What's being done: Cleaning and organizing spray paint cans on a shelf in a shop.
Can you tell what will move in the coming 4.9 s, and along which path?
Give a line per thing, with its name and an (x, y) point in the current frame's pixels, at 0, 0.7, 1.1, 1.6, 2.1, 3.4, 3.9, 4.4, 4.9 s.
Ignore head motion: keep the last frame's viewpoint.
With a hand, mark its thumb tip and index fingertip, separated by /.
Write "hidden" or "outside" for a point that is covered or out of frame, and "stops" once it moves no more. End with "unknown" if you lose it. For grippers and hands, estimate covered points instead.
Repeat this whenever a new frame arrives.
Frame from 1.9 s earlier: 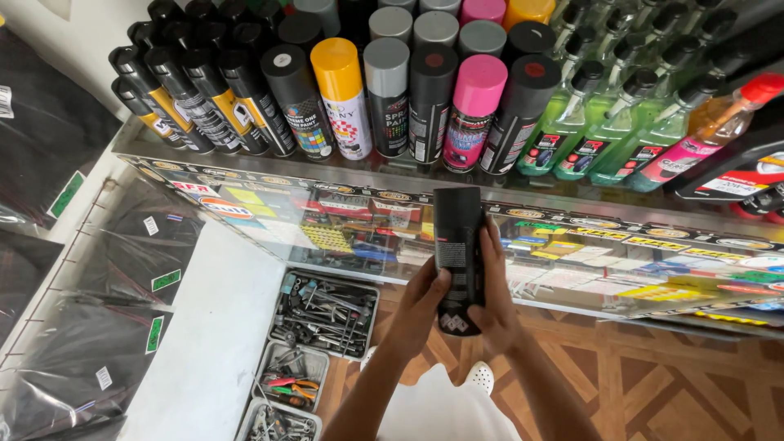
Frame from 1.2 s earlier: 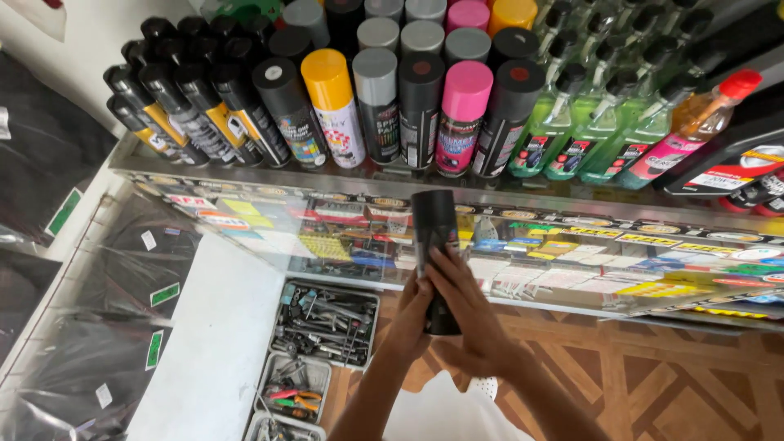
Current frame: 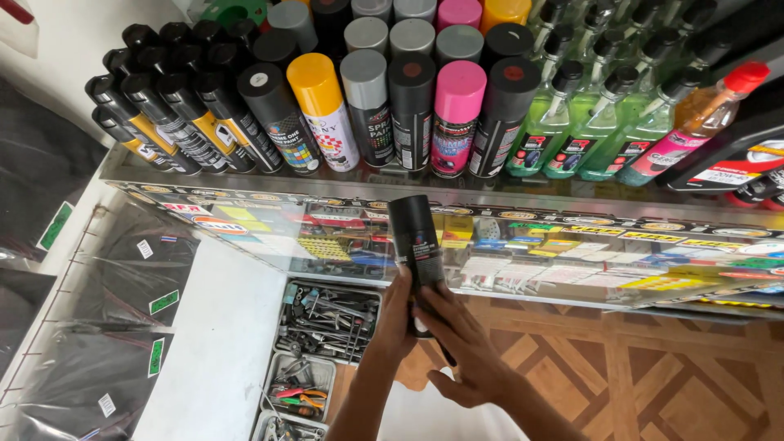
black spray paint can with pale dot on cap: (419, 263) (442, 281) (407, 253) (402, 255) (417, 268) (455, 336) (440, 295) (448, 305) (439, 321)
small dark wiping cloth: (446, 349) (464, 282) (461, 313) (469, 319) (500, 300) (474, 342) (473, 267) (482, 309) (478, 322)
left hand: (400, 272)/(425, 274) (443, 285)/(445, 274) (429, 266)/(414, 246) (438, 280)/(405, 248) (448, 295)/(421, 259) (465, 357)/(453, 306) (459, 326)/(438, 282) (462, 334)/(441, 291) (459, 352)/(446, 291)
right hand: (427, 369)/(417, 311) (459, 319)/(458, 245) (482, 320)/(449, 267) (477, 312)/(458, 292) (513, 309)/(502, 279) (441, 325)/(472, 322) (474, 313)/(462, 250) (458, 314)/(438, 259) (469, 295)/(439, 284)

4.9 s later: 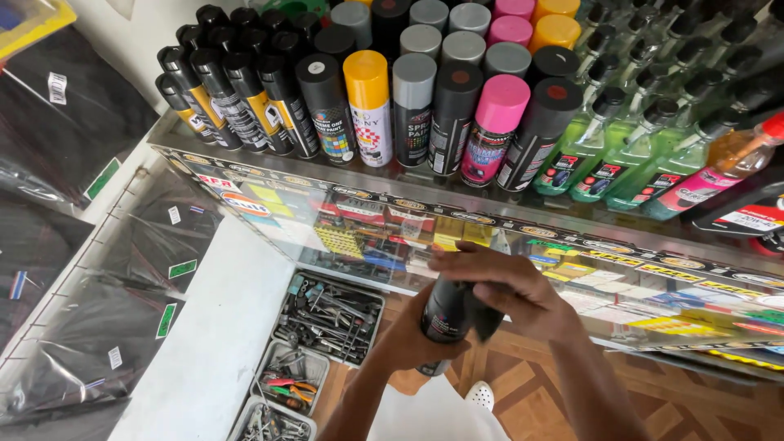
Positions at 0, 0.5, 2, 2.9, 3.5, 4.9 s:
black spray paint can with pale dot on cap: (446, 315) (448, 294) (528, 278) outside outside outside
small dark wiping cloth: (485, 315) (484, 278) (572, 335) outside outside hidden
left hand: (460, 350)/(455, 291) (479, 323)/(459, 284) (551, 326)/(535, 266) (377, 61)/outside outside (356, 11)/outside
right hand: (479, 289)/(452, 274) (491, 257)/(471, 230) (536, 366)/(556, 324) outside outside (397, 12)/outside

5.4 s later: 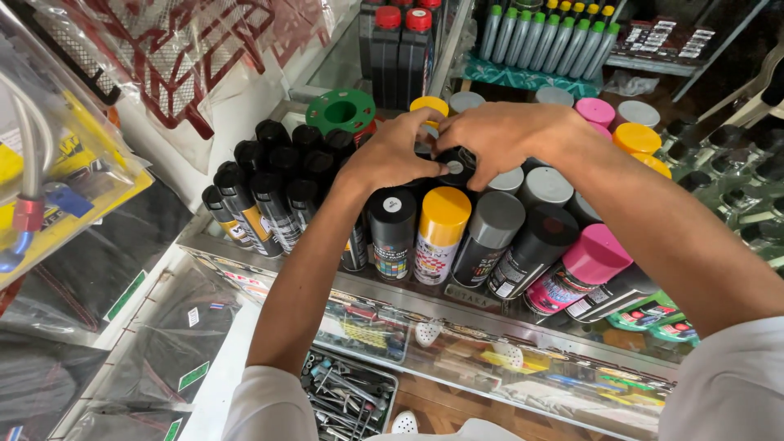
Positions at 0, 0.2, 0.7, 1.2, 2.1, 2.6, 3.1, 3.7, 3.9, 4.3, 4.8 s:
black spray paint can with dark red dot on cap: hidden hidden hidden (459, 124) (456, 126) (480, 67) (472, 105) (491, 285) (530, 340) (562, 378) outside
small dark wiping cloth: hidden hidden hidden (490, 101) (509, 41) outside (707, 45) (541, 289) (595, 343) outside hidden
left hand: (444, 171)/(445, 124) (444, 173)/(447, 126) (443, 172)/(448, 127) (440, 141)/(447, 103) (448, 141)/(446, 110) (478, 107)/(475, 55) (497, 158)/(474, 77) (509, 306)/(488, 247) (534, 351)/(510, 292) (561, 393)/(548, 351) outside
right hand: (476, 188)/(449, 162) (475, 187)/(448, 161) (473, 187)/(440, 157) (485, 131)/(459, 101) (468, 151)/(461, 125) (503, 53)/outside outside/(709, 7) (521, 311)/(537, 248) (588, 357)/(589, 296) outside outside

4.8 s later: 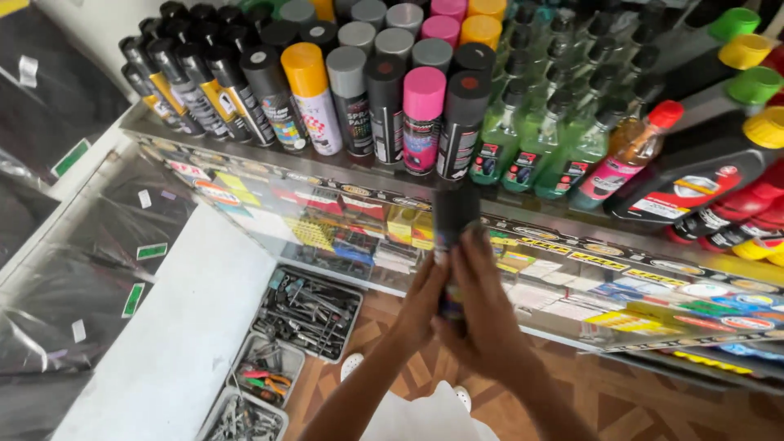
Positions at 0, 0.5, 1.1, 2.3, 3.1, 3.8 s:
black spray paint can with dark red dot on cap: (456, 251) (411, 238) (426, 257) (421, 256) (396, 246) (410, 256)
small dark wiping cloth: hidden hidden hidden hidden (409, 287) (433, 243)
left hand: (440, 264)/(455, 250) (407, 254)/(422, 234) (417, 261)/(434, 240) (412, 265)/(431, 252) (397, 256)/(406, 235) (404, 264)/(420, 245)
right hand: (437, 318)/(454, 252) (392, 289)/(410, 224) (406, 282)/(425, 221) (400, 308)/(417, 241) (385, 330)/(406, 270) (402, 300)/(424, 236)

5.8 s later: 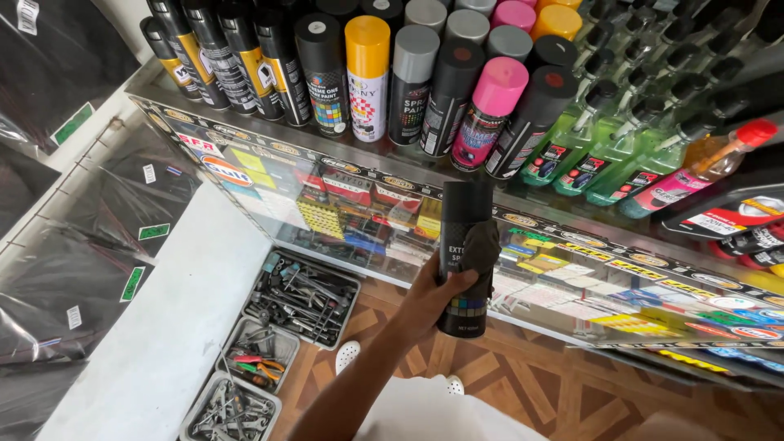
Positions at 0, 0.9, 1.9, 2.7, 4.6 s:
black spray paint can with dark red dot on cap: (464, 258) (454, 247) (450, 247) (473, 266) (467, 262)
small dark wiping cloth: (480, 251) (477, 285) (462, 309) (508, 245) (484, 262)
left hand: (479, 275)/(476, 258) (448, 255)/(453, 229) (437, 251)/(446, 226) (467, 278)/(476, 259) (472, 278)/(476, 248)

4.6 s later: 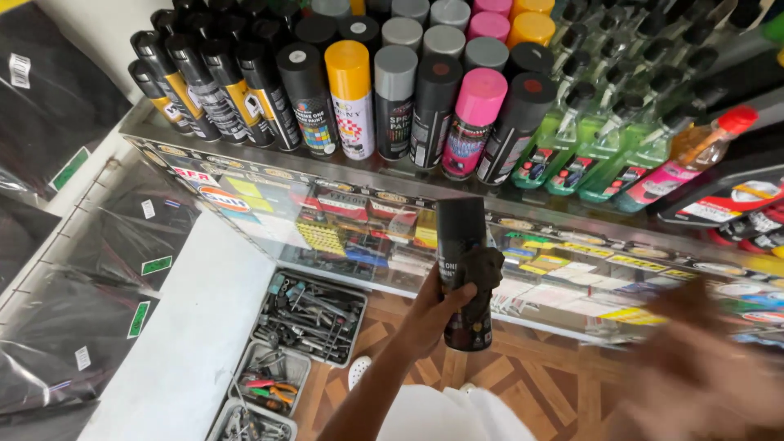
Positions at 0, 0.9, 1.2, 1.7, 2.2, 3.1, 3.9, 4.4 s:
black spray paint can with dark red dot on cap: (464, 273) (458, 263) (441, 264) (431, 251) (437, 260) (472, 273) (429, 266) (447, 256)
small dark wiping cloth: (481, 272) (475, 255) (461, 314) (450, 310) (449, 291) (496, 256) (468, 301) (475, 337)
left hand: (470, 289)/(472, 258) (455, 278)/(460, 253) (442, 276)/(438, 247) (424, 260)/(434, 243) (430, 267)/(438, 248) (461, 267)/(468, 256) (439, 268)/(437, 259) (470, 278)/(447, 254)

